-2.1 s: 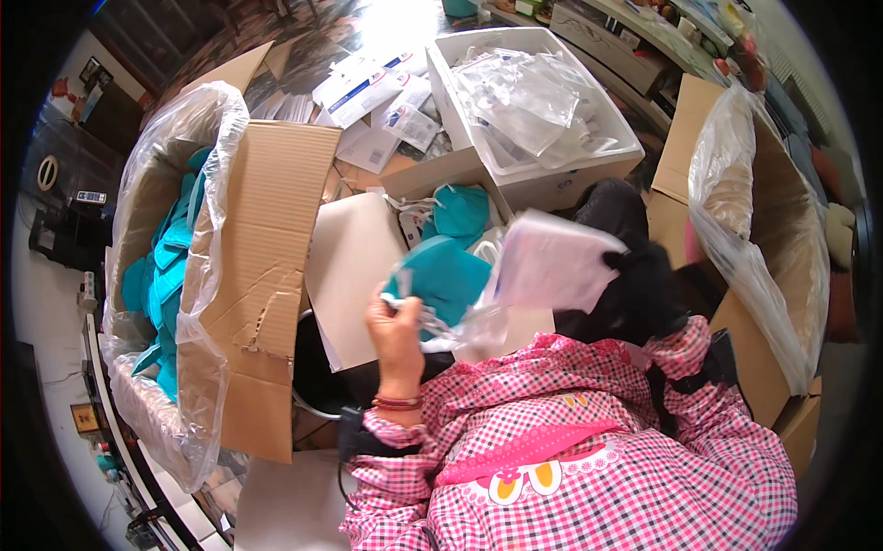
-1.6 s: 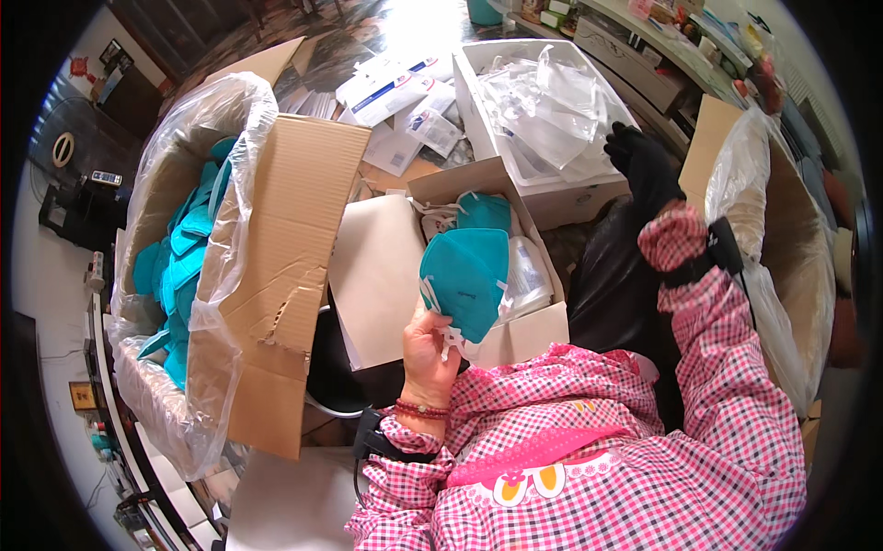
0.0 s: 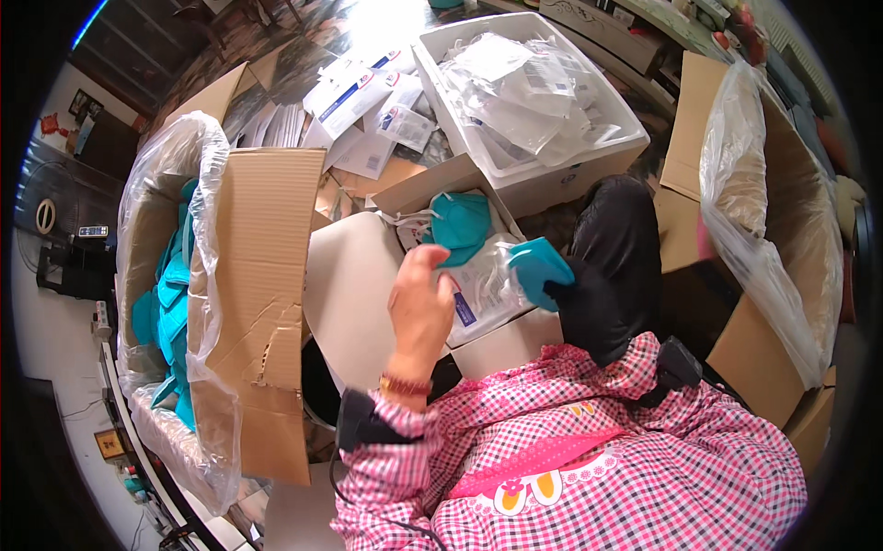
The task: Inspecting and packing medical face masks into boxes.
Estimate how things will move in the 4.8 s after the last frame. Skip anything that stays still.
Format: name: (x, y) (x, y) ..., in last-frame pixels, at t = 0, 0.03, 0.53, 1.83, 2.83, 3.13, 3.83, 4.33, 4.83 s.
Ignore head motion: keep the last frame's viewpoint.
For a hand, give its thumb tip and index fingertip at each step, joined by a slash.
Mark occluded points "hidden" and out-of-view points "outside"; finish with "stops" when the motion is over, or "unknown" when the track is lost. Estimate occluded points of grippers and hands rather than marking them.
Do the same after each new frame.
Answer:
stack of teal face masks with white straps: (459, 225) (459, 225) (465, 228) (534, 385) (589, 277) (600, 268) (625, 273) (592, 296) (613, 290)
left hand: (448, 283)/(442, 252) (449, 276)/(447, 244) (440, 240)/(443, 226) (523, 330)/(512, 334) (463, 325)/(466, 321) (463, 328)/(463, 324) (446, 329)/(458, 347) (535, 343)/(521, 272) (487, 328)/(497, 313)
right hand: (547, 289)/(542, 274) (544, 292)/(539, 275) (539, 292)/(538, 276) (523, 379)/(513, 352) (591, 281)/(584, 268) (592, 256)/(587, 253) (627, 249)/(608, 236) (597, 300)/(590, 251) (606, 291)/(598, 244)

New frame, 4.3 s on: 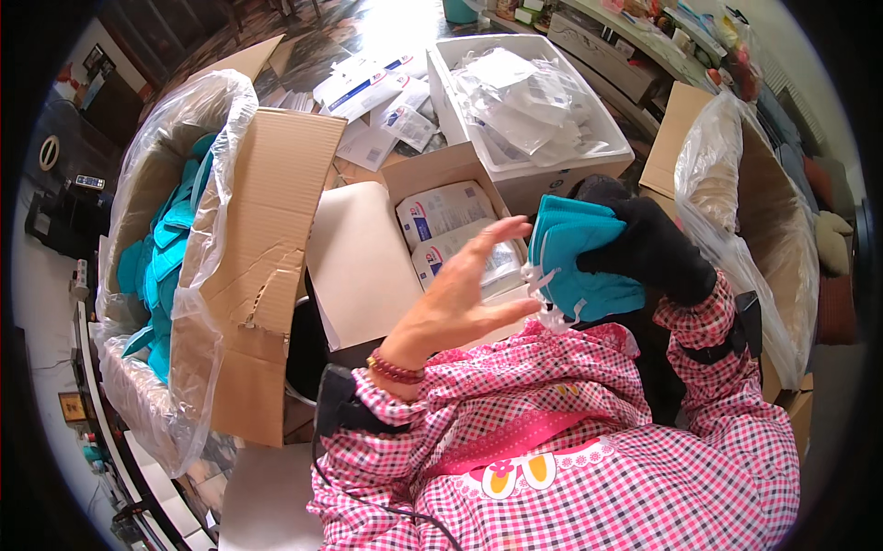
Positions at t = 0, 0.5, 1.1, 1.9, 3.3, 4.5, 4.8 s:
stack of teal face masks with white straps: (582, 259) (601, 257) (624, 242) (606, 264) (603, 250) (626, 244) (626, 251)
left hand: (530, 295)/(522, 229) (482, 294)/(491, 281) (475, 243)/(476, 248) (571, 267)/(558, 248) (443, 296)/(456, 308) (483, 315)/(480, 330) (464, 322)/(464, 325)
right hand: (586, 265)/(581, 222) (595, 257)/(588, 219) (624, 206)/(600, 202) (596, 242)/(572, 244) (601, 216)/(584, 222) (638, 211)/(628, 216) (634, 213)/(625, 224)

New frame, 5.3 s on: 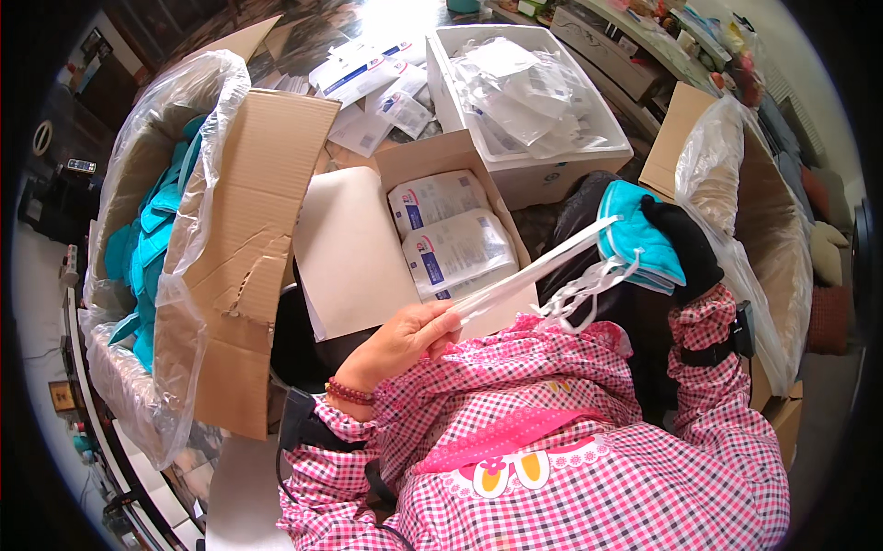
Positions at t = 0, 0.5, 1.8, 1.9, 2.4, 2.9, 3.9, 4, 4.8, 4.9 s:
stack of teal face masks with white straps: (637, 238) (625, 248) (625, 244) (627, 241) (645, 254) (556, 398) (676, 462) (690, 465) (626, 295) (612, 285)
left hand: (454, 316)/(458, 339) (459, 302)/(457, 331) (513, 347)/(517, 355) (522, 353)/(524, 361) (449, 344)/(451, 367) (529, 312)/(499, 329) (477, 460)/(459, 460) (432, 446)/(418, 450) (312, 345)/(305, 347) (351, 346)/(347, 354)
right hand: (629, 207)/(613, 220) (631, 206)/(608, 213) (640, 220)/(622, 213) (639, 218)/(622, 211) (667, 224)/(643, 214) (514, 407)/(486, 380) (664, 457)/(643, 452) (694, 427)/(677, 421) (546, 343)/(530, 336) (524, 326)/(508, 320)

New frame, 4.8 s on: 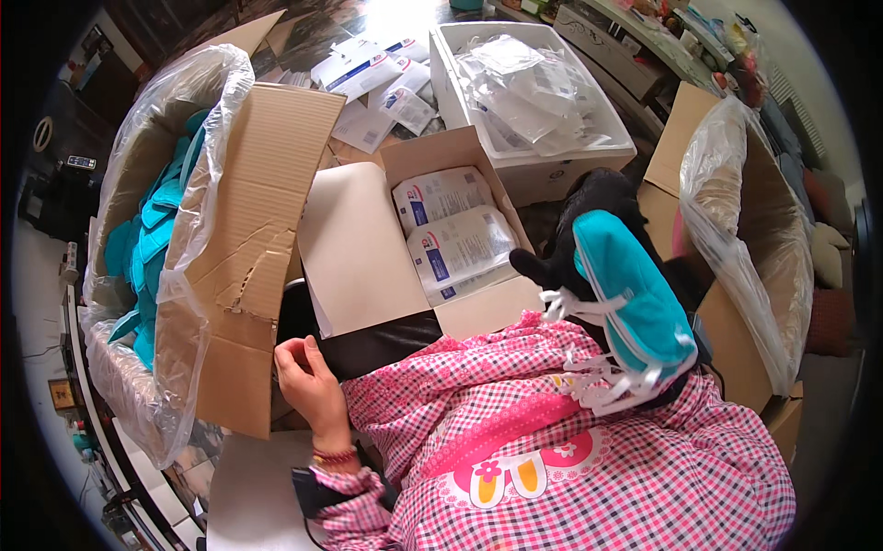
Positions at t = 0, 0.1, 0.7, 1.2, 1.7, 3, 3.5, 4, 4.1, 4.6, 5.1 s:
stack of teal face masks with white straps: (632, 293) (618, 283) (597, 293) (608, 279) (591, 232) (586, 204) (574, 291) (574, 263) (539, 229) (513, 312) (474, 327)
left hand: (316, 342)/(308, 345) (356, 343)/(352, 351) (529, 308)/(521, 305) (483, 371)/(486, 378) (311, 359)/(307, 353) (468, 350)/(468, 357) (446, 330)/(452, 340) (415, 319)/(414, 320) (447, 326)/(443, 330) (467, 344)/(451, 344) (499, 346)/(505, 339)
right hand: (552, 340)/(536, 333) (531, 323)/(515, 317) (515, 301)/(498, 296) (557, 249)/(537, 246) (564, 191)/(541, 191) (599, 166)/(566, 165) (587, 258)/(537, 251) (563, 271)/(535, 252) (546, 287)/(520, 278) (483, 382)/(465, 351) (519, 340)/(491, 319)

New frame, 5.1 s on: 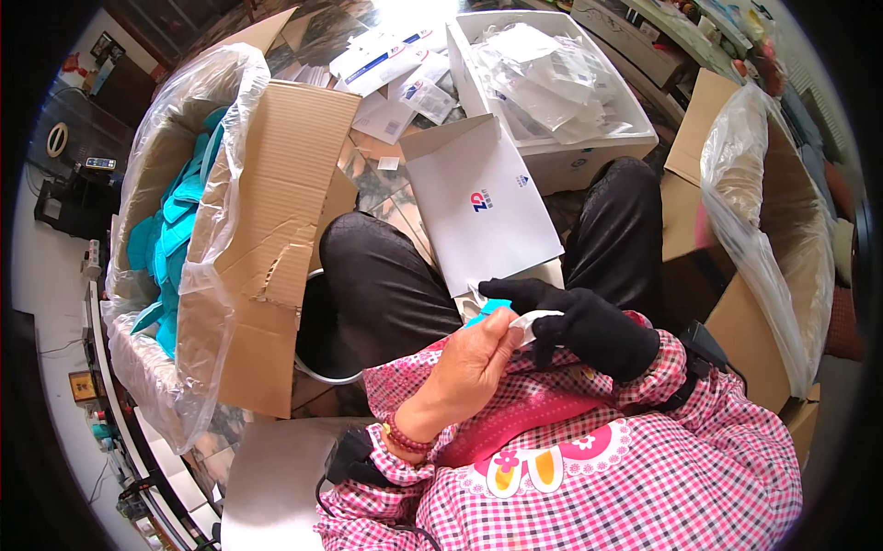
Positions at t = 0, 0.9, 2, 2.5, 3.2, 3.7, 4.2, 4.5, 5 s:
stack of teal face masks with white straps: (491, 315) (598, 399) (705, 340) (566, 355) (594, 349) (617, 288) (588, 248) (579, 262) (594, 265)
white cardboard mask box with hinged lid: (481, 212) (481, 212) (481, 212) (481, 212) (481, 212) (459, 218) (450, 221) (441, 221) (439, 223)
left hand: (516, 335)/(522, 329) (531, 500)/(502, 501) (351, 423)/(355, 447) (310, 329)/(322, 322) (564, 273)/(571, 243) (415, 277)/(396, 265) (435, 258)/(409, 237) (451, 249)/(411, 204) (444, 265)/(407, 222)
right hand: (534, 330)/(507, 308) (658, 527)/(673, 479) (784, 219)/(761, 211) (649, 262)/(625, 293) (673, 251)/(647, 259) (703, 221)/(662, 221) (672, 187)/(646, 155) (665, 180)/(632, 179) (679, 194)/(652, 190)

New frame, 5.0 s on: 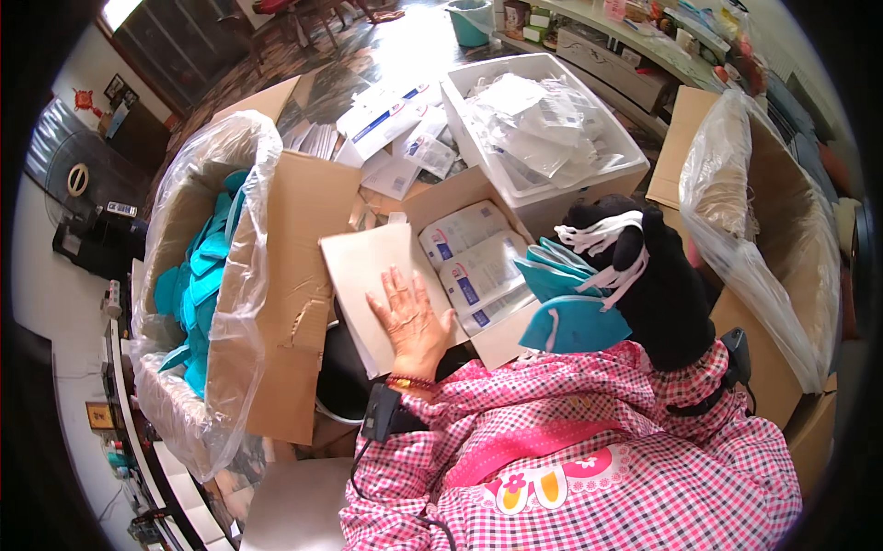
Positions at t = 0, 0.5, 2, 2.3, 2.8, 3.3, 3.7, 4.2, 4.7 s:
stack of teal face masks with white straps: (570, 300) (560, 307) (535, 386) (533, 388) (537, 386) (533, 387) (526, 393) (525, 399) (517, 367)
white cardboard mask box with hinged lid: (444, 274) (490, 253) stops
left hand: (451, 312)/(415, 275) (549, 317)/(526, 269) (517, 341)/(511, 335) (523, 324)/(514, 340) (518, 338)/(513, 351) (516, 330)/(509, 343) (517, 323)/(510, 339) (524, 345)/(522, 352) (484, 315)/(485, 325)
right hand: (643, 225)/(618, 226) (599, 219)/(573, 235) (540, 343)/(524, 326) (556, 352)/(561, 349) (568, 422)/(564, 419) (541, 357)/(519, 314) (535, 347)/(532, 334) (549, 412)/(554, 405) (548, 349)/(563, 334)

